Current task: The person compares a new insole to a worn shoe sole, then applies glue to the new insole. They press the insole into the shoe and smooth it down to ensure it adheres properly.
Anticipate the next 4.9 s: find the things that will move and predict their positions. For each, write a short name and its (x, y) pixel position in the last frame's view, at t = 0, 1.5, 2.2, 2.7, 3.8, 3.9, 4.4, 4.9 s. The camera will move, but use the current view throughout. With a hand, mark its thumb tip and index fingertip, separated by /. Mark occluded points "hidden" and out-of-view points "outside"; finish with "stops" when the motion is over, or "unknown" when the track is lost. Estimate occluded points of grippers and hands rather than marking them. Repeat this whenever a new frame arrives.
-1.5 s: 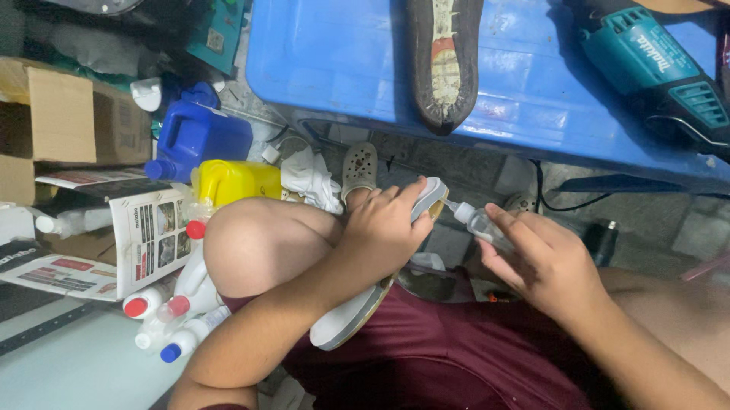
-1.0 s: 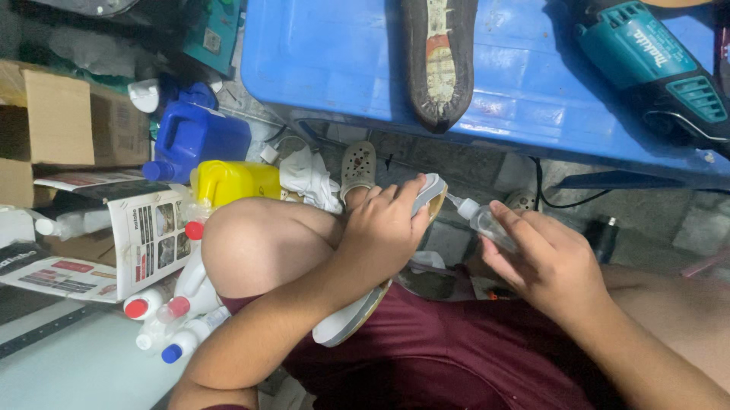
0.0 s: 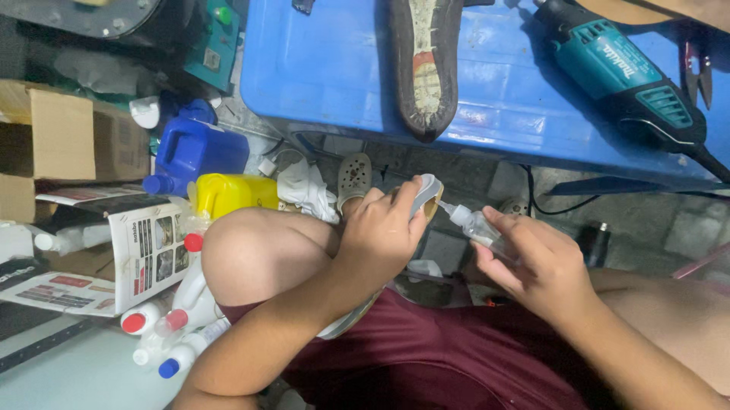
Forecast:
small clear squeeze bottle: (480, 229) (477, 232) (467, 238) (473, 235) (536, 69) stops
tan rubber sole: (431, 210) (384, 268) (381, 270) (383, 264) (447, 237) (445, 239) (455, 236) (451, 220)
grey and white foam insole: (420, 199) (370, 261) (367, 263) (372, 260) (432, 241) (431, 245) (431, 238) (430, 219)
left hand: (420, 212)/(419, 180) (405, 227)/(407, 177) (409, 227)/(406, 178) (406, 220)/(401, 169) (437, 224)/(422, 199) (437, 225)/(425, 202) (426, 215)/(417, 204) (439, 224)/(429, 182)
right hand: (478, 250)/(490, 217) (472, 251)/(480, 212) (466, 257)/(473, 221) (471, 255)/(481, 218) (429, 248)/(430, 204) (432, 243)/(433, 215) (453, 216)/(461, 231) (449, 227)/(456, 203)

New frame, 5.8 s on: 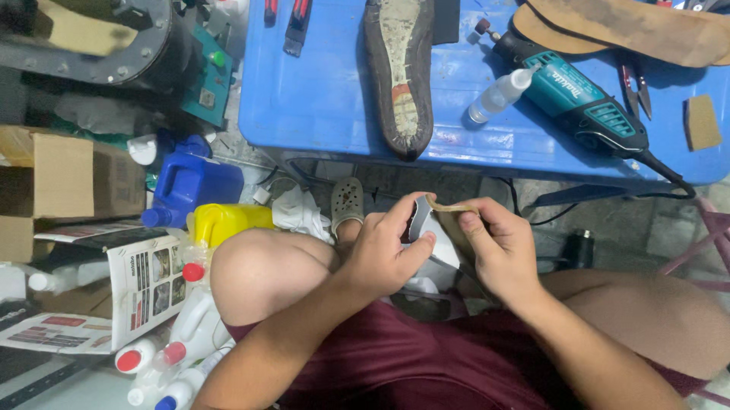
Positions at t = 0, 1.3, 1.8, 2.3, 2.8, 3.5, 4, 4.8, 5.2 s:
tan rubber sole: (459, 233) (446, 250) (531, 254) (626, 252) (592, 249) (509, 261) (526, 240) (487, 237) (502, 260)
grey and white foam insole: (431, 237) (428, 304) (475, 321) (547, 336) (510, 284) (523, 284) (516, 285) (496, 270) (515, 285)
left hand: (430, 234)/(431, 198) (430, 267)/(431, 258) (476, 313)/(488, 291) (495, 353)/(508, 323) (484, 289)/(488, 242) (520, 268)/(478, 196) (497, 260)/(489, 192) (486, 254)/(460, 216) (488, 275)/(491, 218)
right hand: (464, 214)/(452, 212) (458, 259)/(448, 248) (567, 238)/(549, 232) (689, 210)/(679, 206) (678, 237)/(660, 227) (521, 294)/(522, 243) (545, 236)/(535, 226) (493, 259)/(501, 231) (509, 278)/(512, 261)

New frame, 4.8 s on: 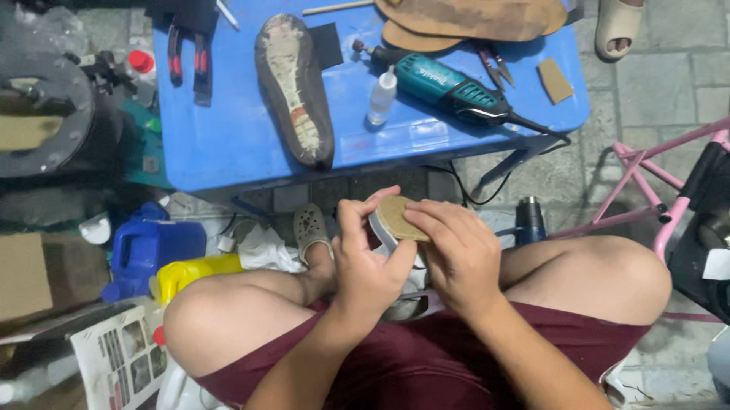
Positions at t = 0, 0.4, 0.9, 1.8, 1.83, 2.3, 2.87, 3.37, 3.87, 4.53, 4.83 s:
tan rubber sole: (404, 219) (425, 236) (545, 190) (537, 159) (529, 163) (443, 193) (426, 184) (420, 191) (420, 201) (431, 231) (439, 232)
grey and white foam insole: (384, 236) (375, 247) (420, 295) (369, 213) (340, 195) stops
left hand: (409, 234)/(377, 206) (418, 253)/(407, 202) (407, 280)/(448, 238) (384, 211)/(376, 188) (394, 208)/(387, 187) (423, 207)/(422, 192) (396, 194)/(391, 181) (409, 213)/(404, 196) (402, 194)/(415, 171) (408, 193)/(450, 189) (418, 186)/(466, 188)
right hand: (415, 236)/(411, 209) (436, 250)/(429, 233) (556, 160)/(550, 158) (581, 134)/(588, 108) (567, 139)/(574, 114) (470, 177)/(470, 149) (441, 193)/(432, 161) (434, 190)/(431, 157) (425, 203)/(434, 169) outside (704, 206)/outside

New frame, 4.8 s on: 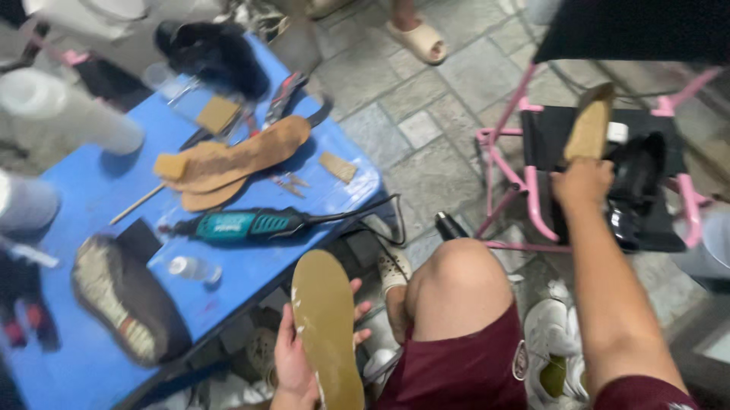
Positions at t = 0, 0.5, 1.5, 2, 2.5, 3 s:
tan rubber sole: (327, 333) (290, 335) (350, 339) (281, 348) outside outside
brown flat shoe: (128, 301) (128, 301) (128, 301) (128, 301) (128, 301) (95, 319)
brown flat shoe: (587, 134) (510, 157) (525, 185) (553, 131) hidden hidden
left hand: (286, 305)/(332, 277) (232, 325)/(292, 277) (348, 330)/(334, 300) (263, 389)/(277, 301) outside/(66, 383) outside/(80, 382)
right hand: (543, 165)/(576, 156) (584, 155)/(544, 138) (510, 215)/(523, 204) (519, 129)/(545, 116) (176, 341)/(182, 294) (156, 357)/(125, 310)

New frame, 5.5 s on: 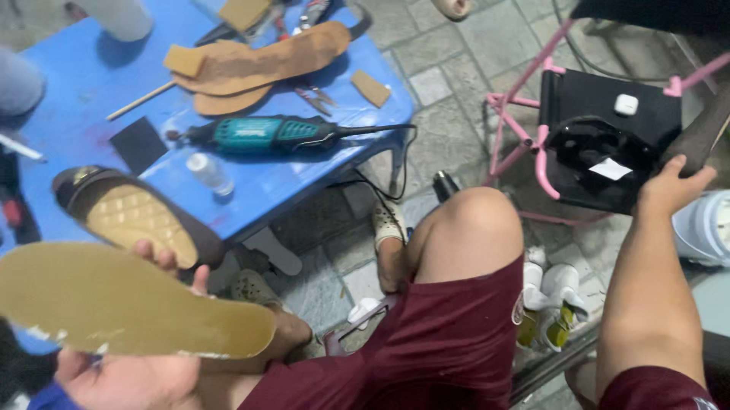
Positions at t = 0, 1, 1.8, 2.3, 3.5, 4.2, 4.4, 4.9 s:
tan rubber sole: (131, 305) (178, 252) (55, 216) (55, 212) (340, 239) (355, 203) (351, 198) (345, 203)
brown flat shoe: (700, 134) hidden (226, 234) (209, 235) (376, 253) (384, 204) (378, 200) (373, 203)
left hand: (55, 347)/(108, 263) (85, 279)/(168, 198) (161, 267)/(160, 200) (169, 259)/(146, 202) (277, 316)/(269, 312) (338, 305)/(320, 238) (334, 300)/(317, 230) (341, 293)/(324, 222)
right hand: (701, 132)/outside (502, 151)/(510, 136) (330, 280)/(336, 254) (327, 282)/(301, 217) (386, 148)/(371, 115) (379, 161)/(362, 142) (370, 168)/(362, 107) (387, 149)/(363, 114)

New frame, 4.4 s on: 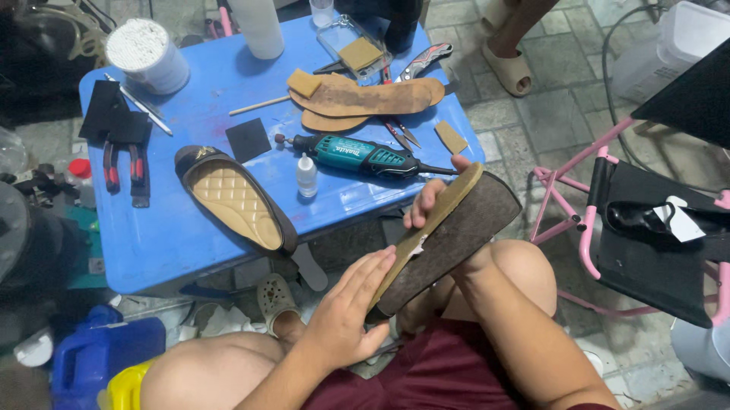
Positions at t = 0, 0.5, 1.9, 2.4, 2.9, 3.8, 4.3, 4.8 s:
tan rubber sole: (427, 233) (418, 237) (427, 235) (422, 236) (409, 226) (425, 221) (411, 235) (428, 234)
brown flat shoe: (452, 241) (443, 243) (451, 242) (447, 246) (433, 234) (450, 237) (435, 244) (472, 227)
left hand: (383, 325)/(390, 255) (391, 321)/(395, 249) (405, 334)/(406, 251) (392, 321)/(397, 247) (400, 317)/(388, 240) (384, 313)/(396, 242) (375, 322)/(387, 253) (417, 303)/(416, 264)
right hand: (454, 211)/(455, 158) (468, 198)/(450, 164) (470, 195)/(448, 178) (476, 210)/(451, 180) (444, 210)/(421, 185) (458, 203)/(440, 180) (450, 195)/(433, 184) (456, 171)/(450, 152)

